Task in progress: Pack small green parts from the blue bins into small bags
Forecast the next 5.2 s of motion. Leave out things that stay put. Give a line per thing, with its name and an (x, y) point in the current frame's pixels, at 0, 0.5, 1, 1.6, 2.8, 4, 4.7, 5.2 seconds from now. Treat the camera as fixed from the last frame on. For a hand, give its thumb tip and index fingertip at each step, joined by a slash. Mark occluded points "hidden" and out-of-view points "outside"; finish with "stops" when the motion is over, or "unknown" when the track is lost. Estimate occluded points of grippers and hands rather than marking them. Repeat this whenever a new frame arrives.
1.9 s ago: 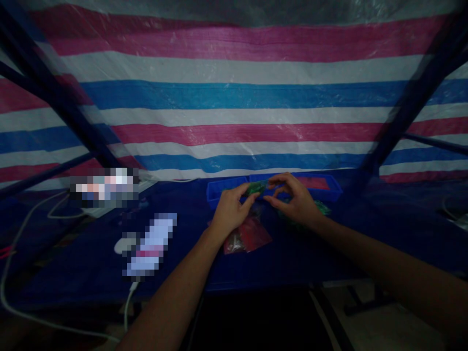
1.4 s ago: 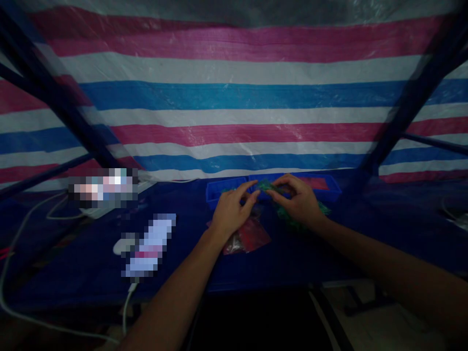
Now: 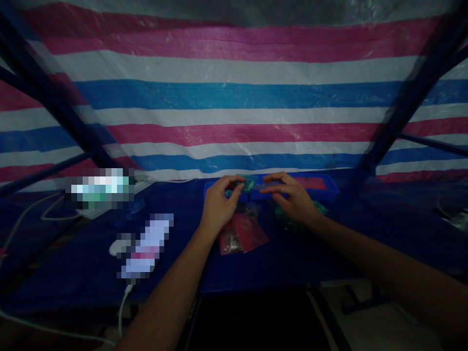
small bag of green parts: (247, 185) hidden hidden (224, 190) stops
pink zip bag of parts: (252, 232) (252, 232) (248, 230) (260, 197) (260, 192) (256, 184) (268, 182) (259, 187)
left hand: (242, 186)/(246, 181) (232, 190)/(241, 189) (243, 195)/(252, 194) (257, 199)/(259, 187) (251, 193)/(252, 189) (251, 193)/(255, 191) (263, 205)/(262, 188) (255, 196)/(258, 193)
right hand: (273, 192)/(260, 193) (262, 213)/(254, 206) (259, 239)/(251, 239) (268, 194)/(268, 193) (273, 183)/(269, 177) (268, 191)/(267, 184) (268, 192)/(271, 186) (266, 194)/(268, 182)

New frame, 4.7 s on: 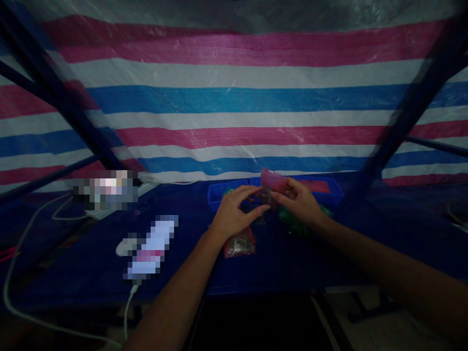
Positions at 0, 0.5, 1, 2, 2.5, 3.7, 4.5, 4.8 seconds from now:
pink zip bag of parts: (273, 185) (264, 190) (270, 186) (269, 189) (319, 168) (312, 184) stops
small clear bag of parts: hidden hidden hidden hidden hidden (258, 214) (264, 207) (267, 203)
left hand: (268, 208)/(266, 191) (260, 199)/(262, 196) (267, 209)/(267, 190) (254, 193)/(248, 174) (250, 194)/(251, 181) (253, 197)/(258, 190) (261, 204)/(264, 196) (267, 212)/(267, 203)
right hand: (272, 195)/(276, 190) (270, 198)/(272, 185) (270, 199)/(270, 193) (279, 186)/(282, 166) (319, 163)/(315, 159) (277, 218)/(267, 203) (274, 209)/(267, 208) (273, 203)/(268, 203)

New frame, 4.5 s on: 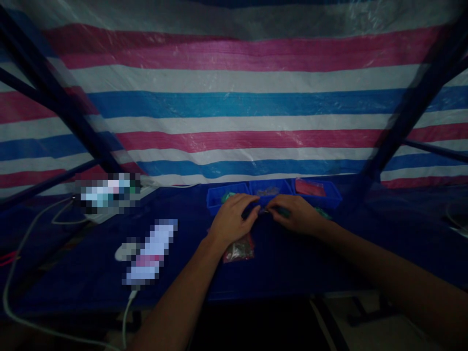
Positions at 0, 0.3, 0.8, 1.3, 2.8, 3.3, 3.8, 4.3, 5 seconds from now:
small clear bag of parts: (263, 211) (265, 208) (263, 202) (263, 204) (266, 198) (264, 204) (260, 203) (266, 192) (266, 192)
left hand: (259, 209)/(262, 200) (266, 216)/(266, 208) (263, 209)/(265, 200) (267, 212)/(268, 199) (261, 205)/(264, 202) (263, 204)/(270, 199) (259, 207)/(261, 198) (244, 197)/(243, 181) (246, 201)/(251, 190)
right hand: (273, 213)/(266, 212) (272, 207)/(267, 207) (269, 208)/(267, 200) (268, 203)/(266, 195) (282, 187)/(271, 191) (270, 206)/(267, 204) (270, 210)/(262, 205) (275, 198)/(267, 184) (265, 221)/(254, 217)

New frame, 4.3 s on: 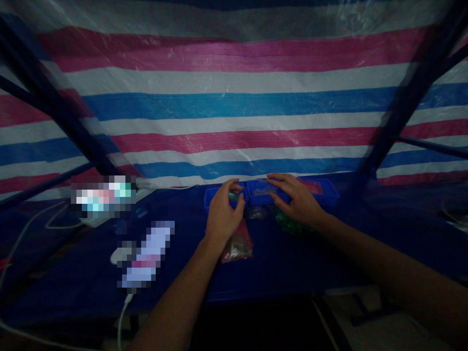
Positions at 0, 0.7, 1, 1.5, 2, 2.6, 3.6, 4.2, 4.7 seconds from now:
small clear bag of parts: hidden (254, 211) (261, 200) (261, 203) (264, 206) (265, 207) (260, 201) (261, 203) (261, 205)
left hand: (242, 196)/(241, 181) (243, 200)/(248, 189) (262, 209)/(260, 192) (259, 206)/(262, 201) (262, 212)/(265, 203) (262, 213)/(267, 210) (260, 215)/(262, 212) (261, 209)/(261, 205) (259, 206)/(261, 191)
right hand: (273, 197)/(264, 182) (264, 220)/(252, 216) (266, 205)/(265, 200) (265, 207)/(263, 195) (267, 214)/(261, 198) (268, 213)/(260, 199) (267, 213)/(260, 200) (267, 209)/(261, 197) (265, 207)/(263, 202)

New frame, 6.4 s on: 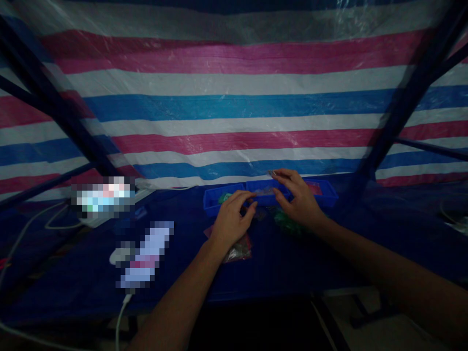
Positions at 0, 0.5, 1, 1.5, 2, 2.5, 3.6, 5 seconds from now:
small clear bag of parts: hidden hidden (256, 214) (261, 207) (261, 209) (264, 207) (258, 201) (260, 195)
left hand: (257, 204)/(260, 197) (246, 195)/(247, 181) (252, 200)/(252, 185) (260, 210)/(263, 194) (259, 211)/(262, 192) (262, 211)/(263, 190) (255, 203)/(257, 195) (257, 202)/(260, 191)
right hand: (276, 192)/(269, 175) (266, 217)/(259, 217) (262, 222)/(252, 215) (264, 209)/(264, 196) (266, 209)/(263, 203) (267, 212)/(262, 200) (263, 214)/(261, 205) (268, 202)/(264, 198)

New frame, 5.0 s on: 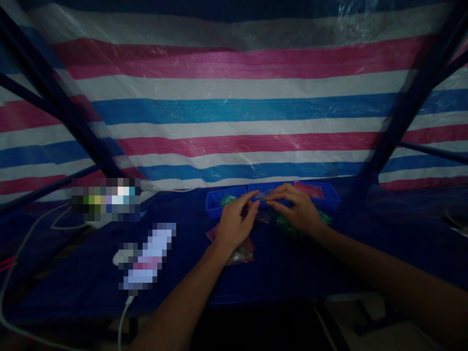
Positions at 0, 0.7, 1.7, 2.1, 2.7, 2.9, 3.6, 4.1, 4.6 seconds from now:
small clear bag of parts: hidden hidden (263, 217) (262, 207) (266, 208) (265, 207) (267, 208) (265, 202) (264, 203)
left hand: (260, 205)/(262, 193) (258, 207)/(255, 184) (254, 205)/(258, 193) (262, 214)/(265, 199) (263, 213)/(266, 197) (263, 211)/(265, 195) (266, 215)/(270, 199) (266, 209)/(266, 205) (264, 207)/(264, 206)
right hand: (270, 204)/(266, 200) (270, 205)/(262, 203) (270, 217)/(262, 215) (268, 210)/(261, 205) (270, 214)/(265, 204) (271, 213)/(265, 203) (271, 217)/(266, 205) (269, 207)/(267, 200) (268, 206)/(266, 198)

